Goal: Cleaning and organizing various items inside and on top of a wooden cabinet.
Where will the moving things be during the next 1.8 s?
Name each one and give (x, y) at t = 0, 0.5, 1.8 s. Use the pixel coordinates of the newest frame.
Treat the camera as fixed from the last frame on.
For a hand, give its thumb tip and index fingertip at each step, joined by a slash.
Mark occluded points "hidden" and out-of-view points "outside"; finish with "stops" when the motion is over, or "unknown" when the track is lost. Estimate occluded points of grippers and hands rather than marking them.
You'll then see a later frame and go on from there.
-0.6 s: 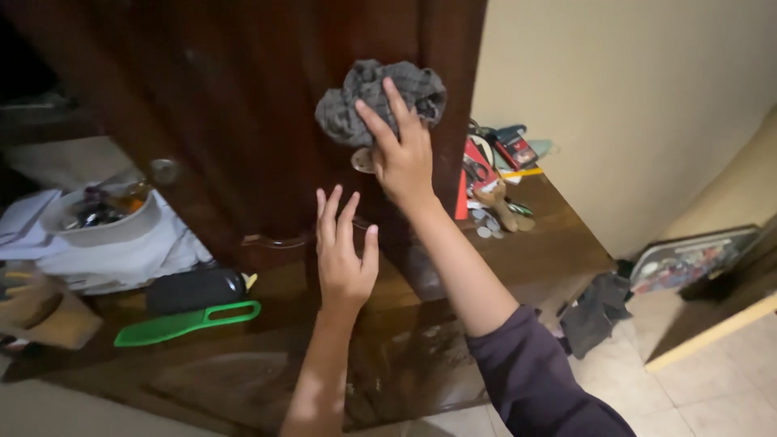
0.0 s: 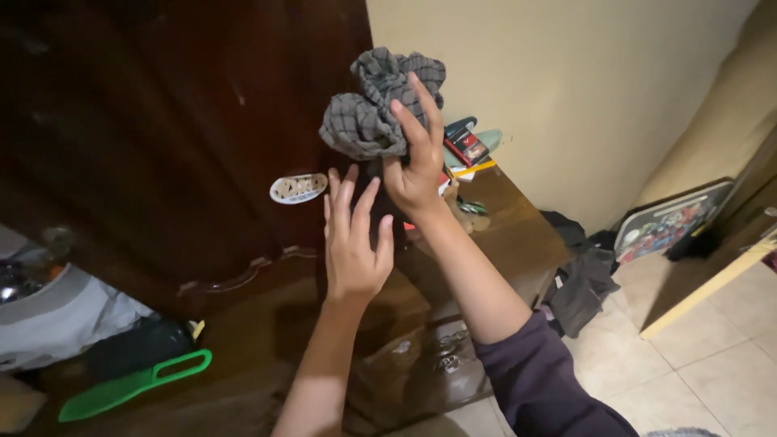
gray checkered cloth: (380, 104) (416, 10) outside
left hand: (389, 215)/(374, 178) (415, 128)/(394, 85) (408, 141)/(380, 107)
right hand: (394, 139)/(394, 103) (426, 42)/outside outside

